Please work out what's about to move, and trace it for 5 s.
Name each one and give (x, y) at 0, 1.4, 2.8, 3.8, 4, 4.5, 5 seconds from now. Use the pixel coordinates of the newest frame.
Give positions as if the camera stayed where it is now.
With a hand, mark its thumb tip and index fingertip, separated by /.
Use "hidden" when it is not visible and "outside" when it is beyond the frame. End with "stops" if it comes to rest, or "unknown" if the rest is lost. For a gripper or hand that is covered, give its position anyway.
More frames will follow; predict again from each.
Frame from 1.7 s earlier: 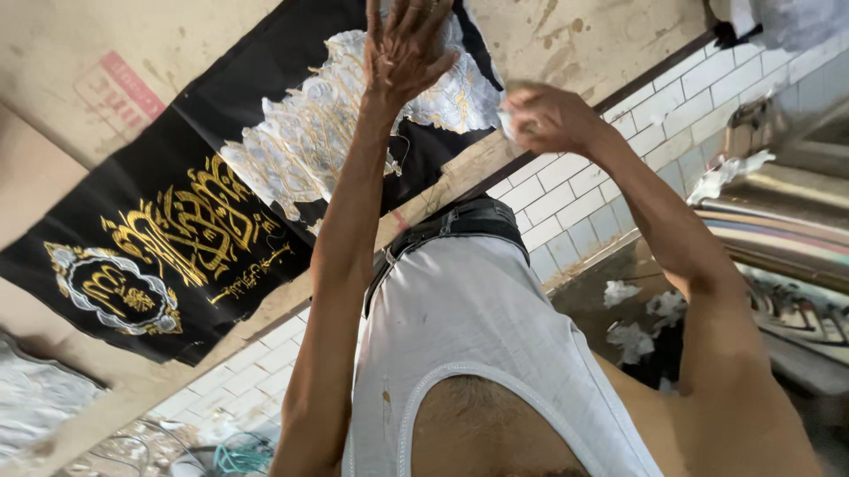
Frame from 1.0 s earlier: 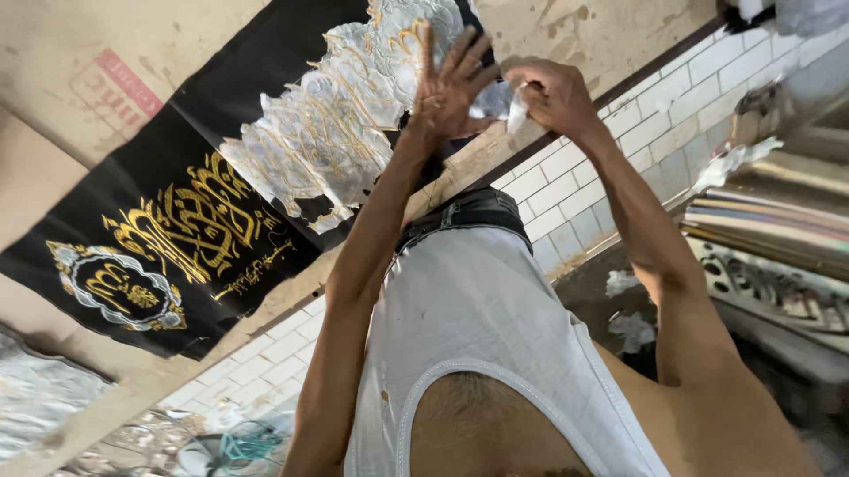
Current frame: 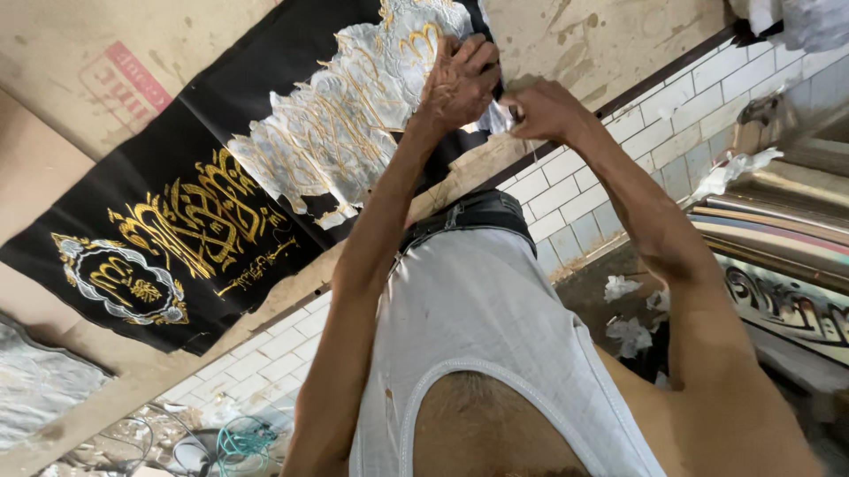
black cloth with gold calligraphy: (252, 172) (258, 181) (240, 200) (233, 167) (232, 178) (203, 208) (202, 231)
left hand: (495, 85)/(498, 68) (494, 40)/outside (302, 193)/(293, 156) (102, 266)/(77, 278) (184, 222)/(152, 229) (343, 77)/(299, 27) (306, 87)/(270, 46)
right hand: (514, 130)/(511, 115) (486, 96)/(492, 101) (365, 165)/(360, 131) (396, 71)/(419, 43) (389, 79)/(394, 55) (365, 150)/(368, 120) (375, 178)/(362, 135)

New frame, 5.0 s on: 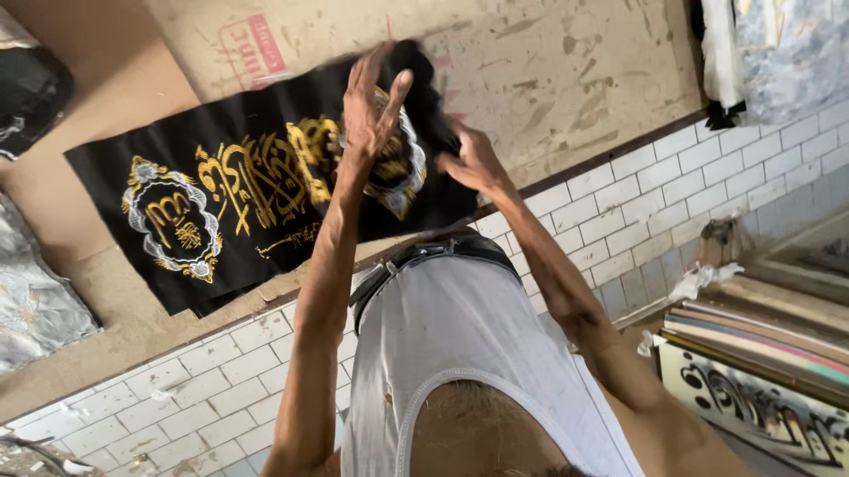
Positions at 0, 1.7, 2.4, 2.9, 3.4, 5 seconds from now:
black cloth with gold calligraphy: (279, 179) (278, 79) (397, 105) (295, 118) (285, 109) hidden
left hand: (408, 76)/(389, 43) (327, 40)/(304, 14) (327, 185)/(330, 159) (342, 179)/(330, 157) (333, 175)/(334, 172) (147, 286)/(152, 270)

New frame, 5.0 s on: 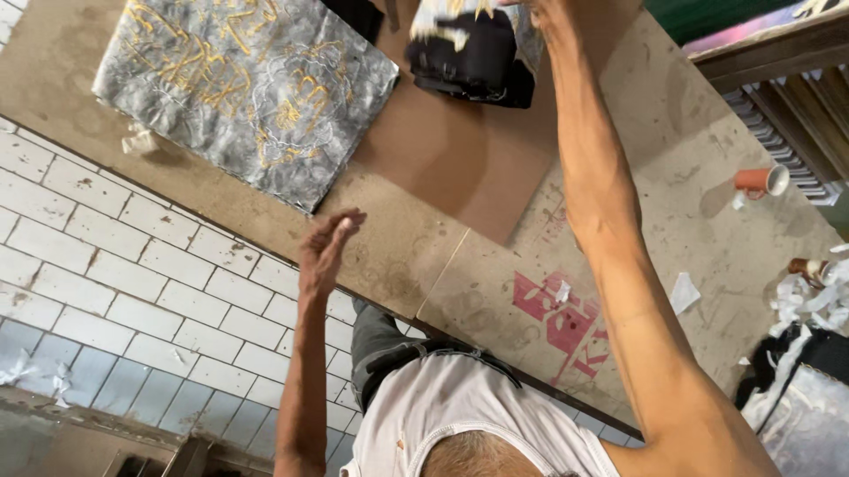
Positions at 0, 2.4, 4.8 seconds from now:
folded embroidered cloth with grey backing: (245, 86) (269, 80) (493, 234)

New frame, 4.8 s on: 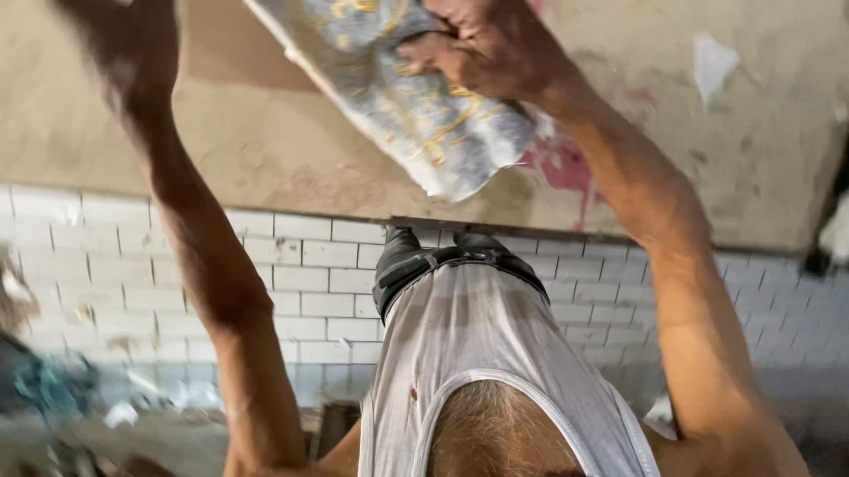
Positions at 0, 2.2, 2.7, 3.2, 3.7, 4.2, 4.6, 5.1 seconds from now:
folded embroidered cloth with grey backing: (405, 80) (528, 124) (542, 126) (554, 137) (552, 165) (565, 152) (568, 151) (558, 153)
triangular white backing scrap: (712, 66) hidden hidden (764, 131) hidden hidden hidden hidden
left hand: outside (455, 181)/(455, 162) (461, 199)/(464, 170) (464, 204)/(470, 173) (463, 192)/(466, 171) (486, 187)/(478, 168) (486, 185)/(489, 165) (495, 192)/(495, 152)
right hand: (416, 51)/(434, 46) (654, 80)/(666, 75) unknown

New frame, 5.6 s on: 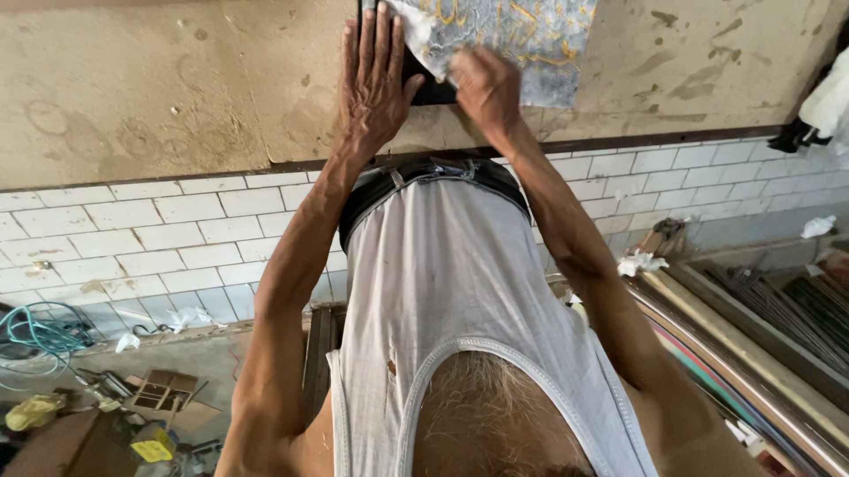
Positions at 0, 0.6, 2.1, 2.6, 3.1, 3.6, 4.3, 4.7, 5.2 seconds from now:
folded embroidered cloth with grey backing: (478, 27) (474, 15) outside outside outside outside outside outside outside
small torn white backing scrap: hidden hidden (567, 74) (585, 121) (593, 134) stops
left hand: (424, 78)/(394, 19) (468, 78)/(481, 24) (505, 76)/(521, 20) (498, 79)/(518, 29) (394, 68)/(409, 36) (392, 2)/outside (387, 38)/(358, 5) (398, 12)/(389, 9) (380, 3)/(370, 3)
right hand: (460, 54)/(462, 60) (483, 68)/(503, 53) (602, 108)/(637, 87) (571, 134)/(577, 141) (465, 64)/(466, 49) (430, 55)/(432, 53) outside outside outside

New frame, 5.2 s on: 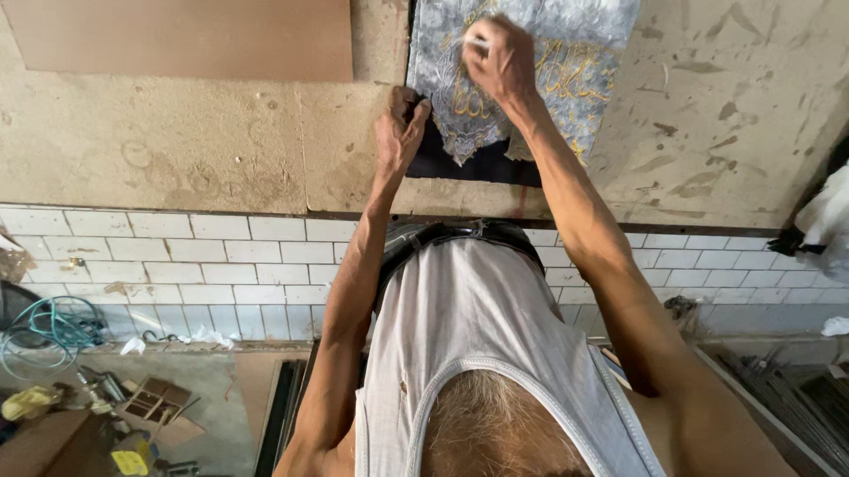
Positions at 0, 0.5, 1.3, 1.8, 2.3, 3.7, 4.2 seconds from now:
left hand: (425, 94)/(417, 92) (423, 91)/(424, 84) (423, 66)/(423, 63) (436, 60)/(426, 66) (430, 63)/(422, 61) (430, 12)/(420, 17) outside
right hand: (458, 32)/(464, 35) (436, 63)/(443, 71) (450, 25)/(459, 38) (452, 33)/(454, 42) outside outside outside

